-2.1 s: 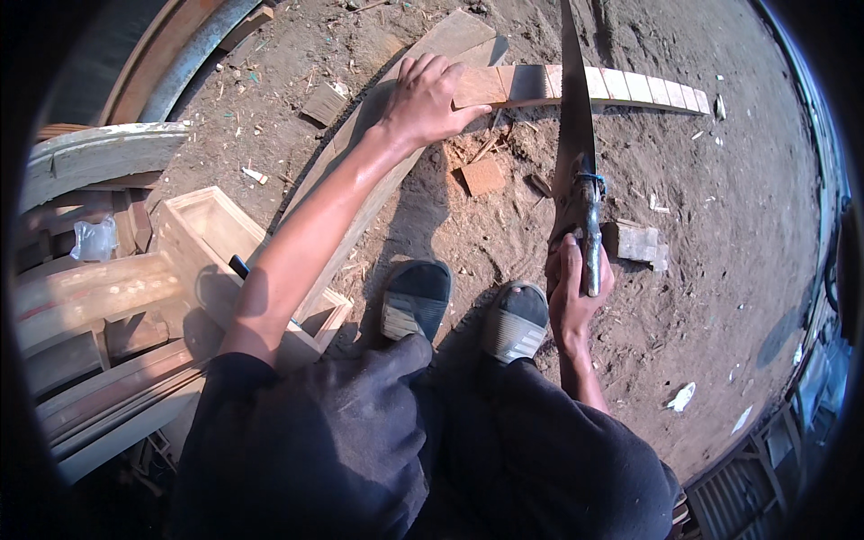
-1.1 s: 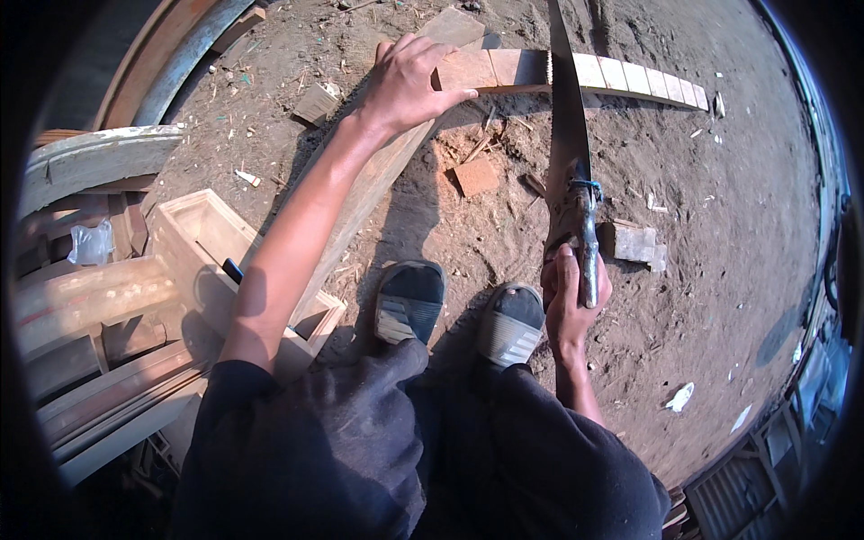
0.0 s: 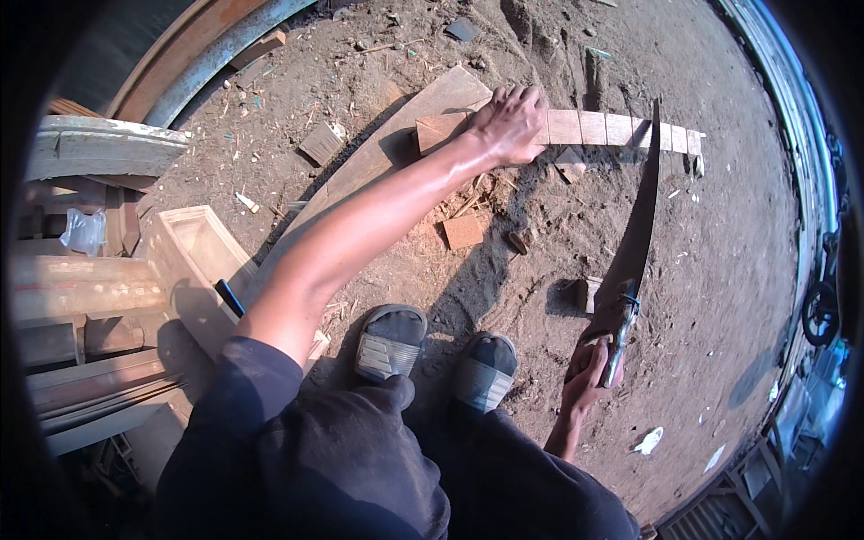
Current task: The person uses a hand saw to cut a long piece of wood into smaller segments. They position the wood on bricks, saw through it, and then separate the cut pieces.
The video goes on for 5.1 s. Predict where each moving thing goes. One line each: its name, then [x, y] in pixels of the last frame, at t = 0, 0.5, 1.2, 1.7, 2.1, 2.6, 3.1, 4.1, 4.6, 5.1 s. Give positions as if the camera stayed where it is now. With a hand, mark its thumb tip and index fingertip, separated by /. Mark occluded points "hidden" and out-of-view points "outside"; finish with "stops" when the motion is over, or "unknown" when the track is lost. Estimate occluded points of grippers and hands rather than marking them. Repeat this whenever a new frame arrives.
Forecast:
curved wooden strip with saw kerfs: [578, 127] [426, 35] [404, 47] [405, 43] [353, 25] [330, 47] [329, 44] [412, 0] outside [441, 9]
hand saw with red handle: [632, 263] [665, 257] [578, 242] [587, 244] [588, 240] [559, 223] [522, 223] [548, 228] [550, 231] [554, 248]
left hand: [533, 147]/[528, 109] [424, 108]/[376, 92] [410, 67]/[393, 90] [406, 53]/[402, 92] [359, 45]/[378, 70] [372, 46]/[367, 69] [370, 46]/[366, 67] [423, 32]/[422, 38] [428, 14]/[421, 26] [437, 33]/[411, 76]
right hand: [603, 342]/[597, 356] [631, 335]/[615, 352] [571, 323]/[566, 339] [575, 326]/[571, 342] [577, 323]/[574, 337] [551, 317]/[549, 330] [521, 320]/[520, 317] [540, 323]/[540, 334] [543, 324]/[542, 329] [545, 329]/[542, 333]

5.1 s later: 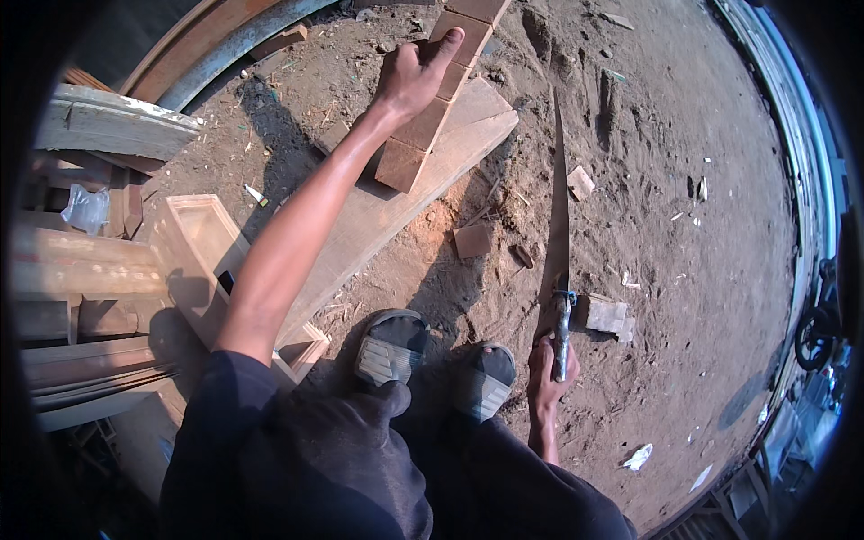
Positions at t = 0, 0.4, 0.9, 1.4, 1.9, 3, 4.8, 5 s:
curved wooden strip with saw kerfs: [470, 20] [462, 36] [494, 34] [600, 91] [540, 78] [522, 121] [539, 237] [553, 238]
hand saw with red handle: [559, 263] [573, 264] [572, 266] [595, 274] [580, 266] [569, 255] [563, 272] [563, 272]
left hand: [464, 44]/[433, 84] [435, 10]/[437, 15] [482, 39]/[465, 76] [533, 122]/[480, 127] [532, 100]/[490, 151] [537, 148]/[531, 181] [422, 227]/[436, 171] [512, 265]/[531, 203]
right hand: [545, 342]/[542, 346] [559, 338]/[554, 349] [559, 341]/[554, 343] [581, 340]/[575, 357] [543, 333]/[550, 333] [506, 341]/[532, 314] [561, 339]/[590, 316] [583, 326]/[634, 329]

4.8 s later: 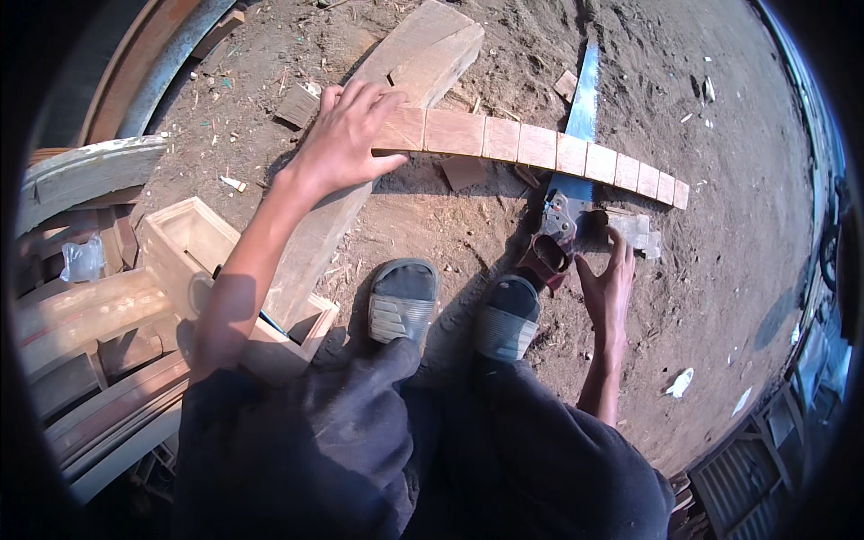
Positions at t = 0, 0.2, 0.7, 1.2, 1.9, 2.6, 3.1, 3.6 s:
curved wooden strip with saw kerfs: [533, 146] [551, 145] [561, 138] [544, 133] [525, 126] [531, 123] [554, 134] [564, 139]
hand saw with red handle: [570, 182] [570, 182] [570, 182] [570, 182] [579, 222] [599, 343] [599, 307] [576, 307]
weathered gray wood block: [630, 232] [629, 225] [640, 214] [661, 162] stops
left hand: [400, 161]/[400, 98] [511, 182]/[517, 110] [523, 157]/[518, 107] [515, 154]/[512, 99] [378, 141]/[368, 81] [400, 134]/[385, 74] [468, 143]/[454, 83] [470, 147]/[449, 86]
right hand: [583, 258]/[611, 228] [605, 240]/[661, 240] [615, 229]/[661, 217] [633, 237]/[652, 228] [558, 299]/[567, 303] [574, 371]/[580, 370] [568, 369]/[571, 368] [563, 370]/[562, 369]

